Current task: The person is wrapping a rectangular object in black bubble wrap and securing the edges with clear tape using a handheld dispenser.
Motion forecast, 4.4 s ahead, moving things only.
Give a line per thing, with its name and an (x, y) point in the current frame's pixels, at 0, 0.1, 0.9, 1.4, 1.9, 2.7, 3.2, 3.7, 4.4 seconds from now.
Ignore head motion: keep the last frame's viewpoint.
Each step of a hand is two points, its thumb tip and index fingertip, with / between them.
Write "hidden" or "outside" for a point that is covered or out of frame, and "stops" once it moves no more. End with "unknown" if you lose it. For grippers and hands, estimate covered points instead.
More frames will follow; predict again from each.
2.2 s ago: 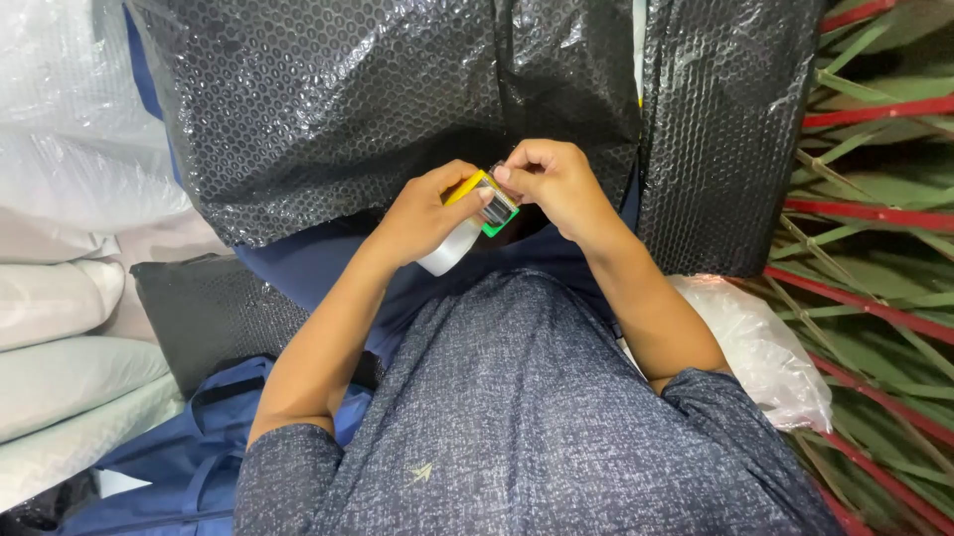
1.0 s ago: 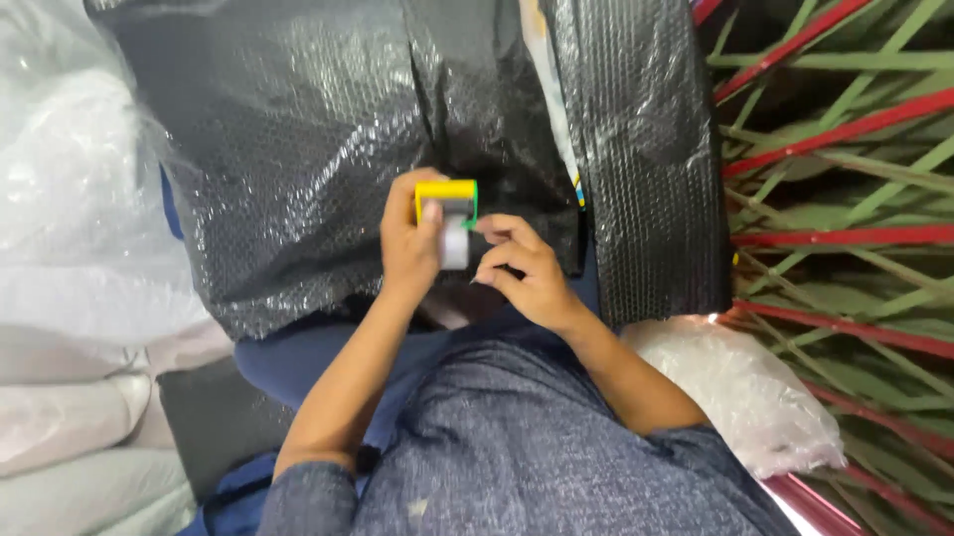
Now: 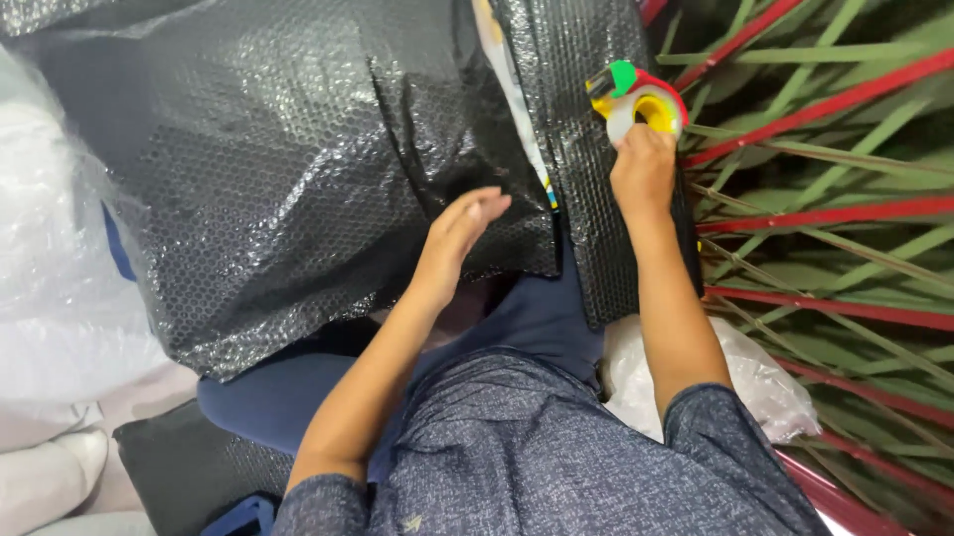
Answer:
small piece of clear tape: hidden hidden (434, 289) (388, 356) (398, 288) (410, 265) (400, 144) (450, 101) (427, 50)
left hand: (478, 206)/(499, 188) (462, 239)/(475, 218) (434, 295)/(441, 296) (376, 364)/(375, 269) (402, 301)/(397, 273) (393, 264)/(366, 230) (372, 171)/(355, 131) (373, 165)/(369, 129) (375, 135)/(326, 71)
right hand: (621, 139)/(627, 148) (607, 145)/(619, 152) (429, 302)/(435, 254) (410, 320)/(386, 338) (412, 285)/(410, 278) (422, 259)/(419, 262) (400, 179)/(409, 148) (443, 144)/(456, 114) (404, 117)/(434, 62)

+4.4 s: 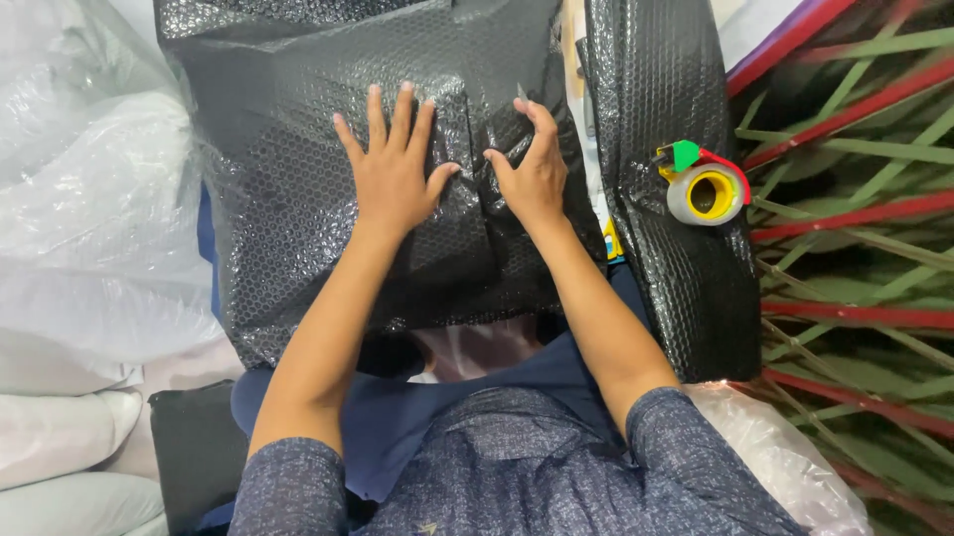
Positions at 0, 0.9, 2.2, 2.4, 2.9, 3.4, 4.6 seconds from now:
small piece of clear tape: (522, 95) (503, 99) (485, 105) (471, 108) (479, 109) (455, 144) (468, 107)
left hand: (460, 163)/(430, 101) (456, 153)/(453, 104) (460, 139)/(450, 93) (465, 144)/(449, 93) (463, 149)/(439, 102) (446, 133)/(447, 144) (454, 133)/(446, 95)
right hand: (487, 151)/(528, 106) (478, 156)/(503, 105) (479, 114)/(476, 119) (464, 112)/(463, 115) (472, 116)/(471, 116) (453, 146)/(454, 148) (462, 107)/(464, 119)

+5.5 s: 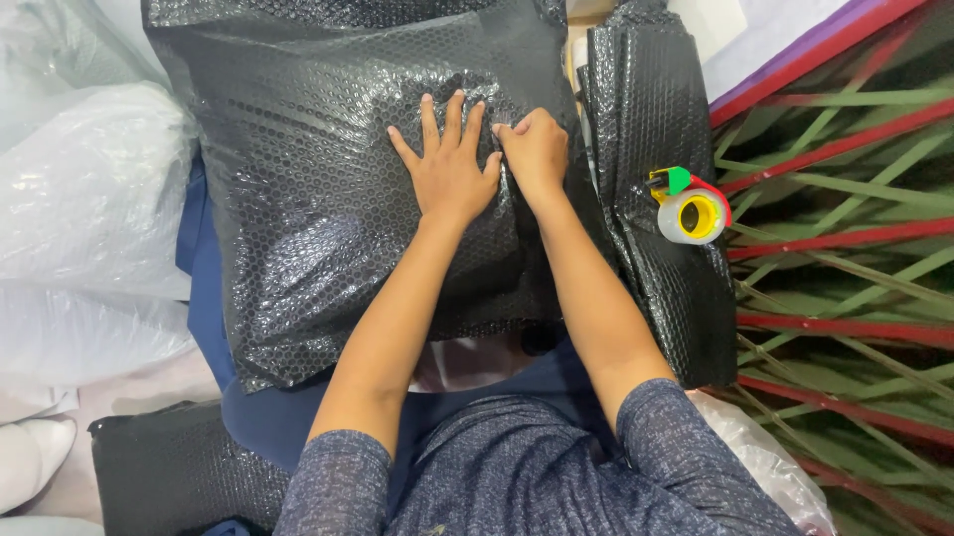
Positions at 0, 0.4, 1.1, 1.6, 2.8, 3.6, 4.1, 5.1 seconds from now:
yellow, green and red tape dispenser: (689, 208) (689, 208) (689, 208) (689, 208) (698, 202) (704, 195) (571, 273) (479, 363)
left hand: (497, 151)/(479, 103) (498, 149)/(488, 100) (502, 148)/(483, 96) (498, 153)/(478, 88) (475, 277)/(493, 255) (480, 324)/(506, 306) (527, 295)/(524, 243) (498, 359)/(479, 315)
right hand: (500, 125)/(518, 138) (523, 133)/(519, 117) (499, 162)/(496, 119) (506, 157)/(497, 116) (719, 217)/(726, 174) (724, 191)/(734, 166) (562, 286)/(569, 250) (501, 335)/(510, 335)

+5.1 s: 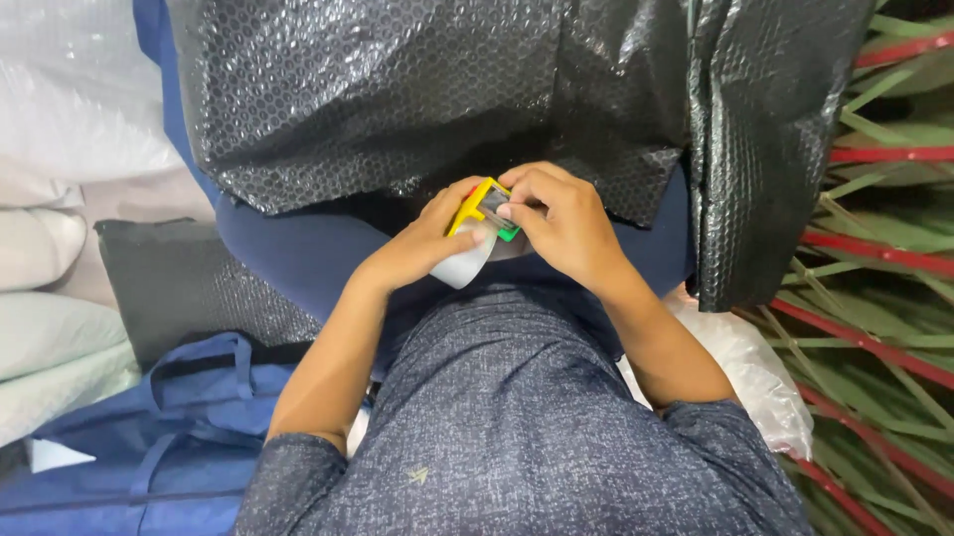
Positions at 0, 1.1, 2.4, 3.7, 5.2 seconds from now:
yellow, green and red tape dispenser: (474, 235) (456, 256) (451, 257) (563, 175) (830, 42)
small piece of clear tape: hidden (503, 209) (489, 222) hidden (558, 164)
left hand: (496, 234)/(486, 178) (481, 227)/(488, 218) (476, 238)/(477, 224) (535, 137)/(545, 117) (569, 182)/(560, 138)
right hand: (506, 207)/(516, 209) (510, 208)/(514, 214) (485, 219)/(488, 223) (558, 248)/(544, 249) (564, 153)/(585, 122)

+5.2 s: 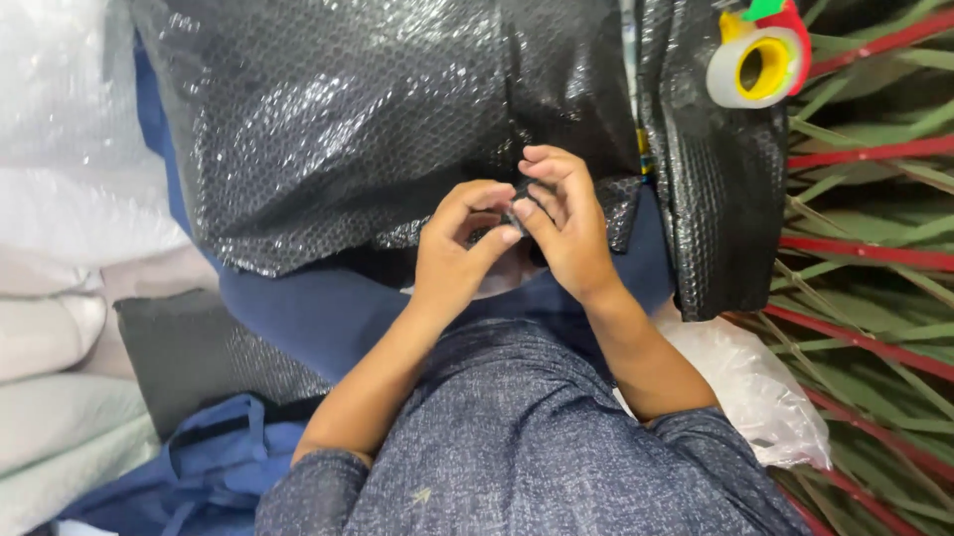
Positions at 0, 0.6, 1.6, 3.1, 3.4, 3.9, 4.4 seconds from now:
small piece of clear tape: (513, 211) (459, 235) (462, 231) (558, 137) (554, 135) (546, 148) (558, 148)
left hand: (523, 227)/(511, 189) (446, 217)/(452, 214) (452, 225)/(455, 223) (487, 176)/(505, 140) (489, 175)/(511, 141) (477, 167)/(504, 146) (486, 154)/(494, 118)
right hand: (517, 201)/(532, 172) (497, 311)/(467, 207) (475, 227)/(471, 214) (549, 165)/(560, 144) (546, 165)/(556, 142) (549, 165)/(545, 158) (555, 163)/(556, 153)

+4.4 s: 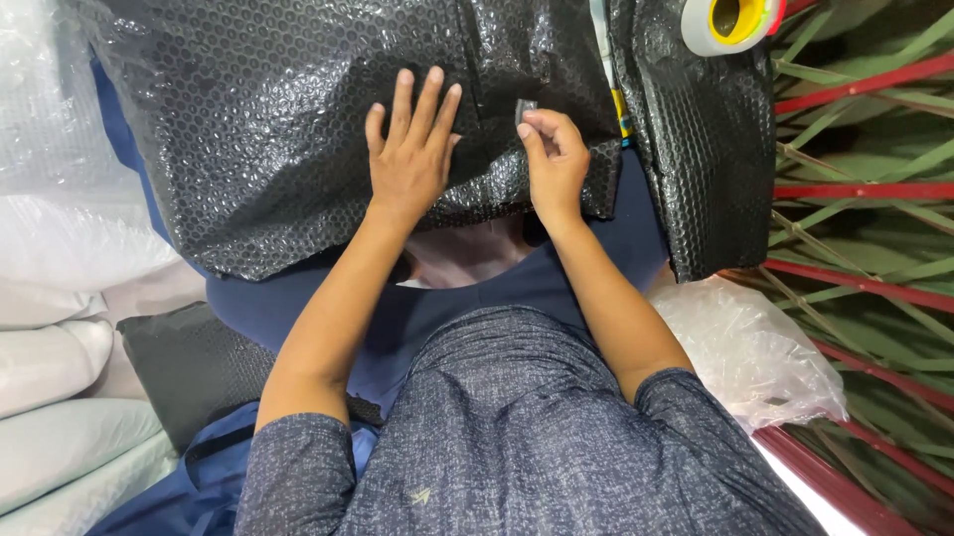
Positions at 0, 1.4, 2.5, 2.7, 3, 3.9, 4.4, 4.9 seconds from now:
small piece of clear tape: (526, 112) (516, 63) (535, 110) (515, 114) (484, 116) (470, 104) (467, 104) (474, 117)
left hand: (453, 126)/(455, 86) (461, 151)/(468, 104) (456, 152)/(462, 110) (450, 147)/(463, 111) (446, 144)/(461, 122) stops
right hand: (525, 128)/(525, 117) (497, 94)/(526, 65) (533, 121)/(537, 116) (514, 124)/(518, 118) (487, 124)/(486, 120) (468, 110)/(469, 111) (462, 99)/(466, 117) (473, 116)/(472, 127)

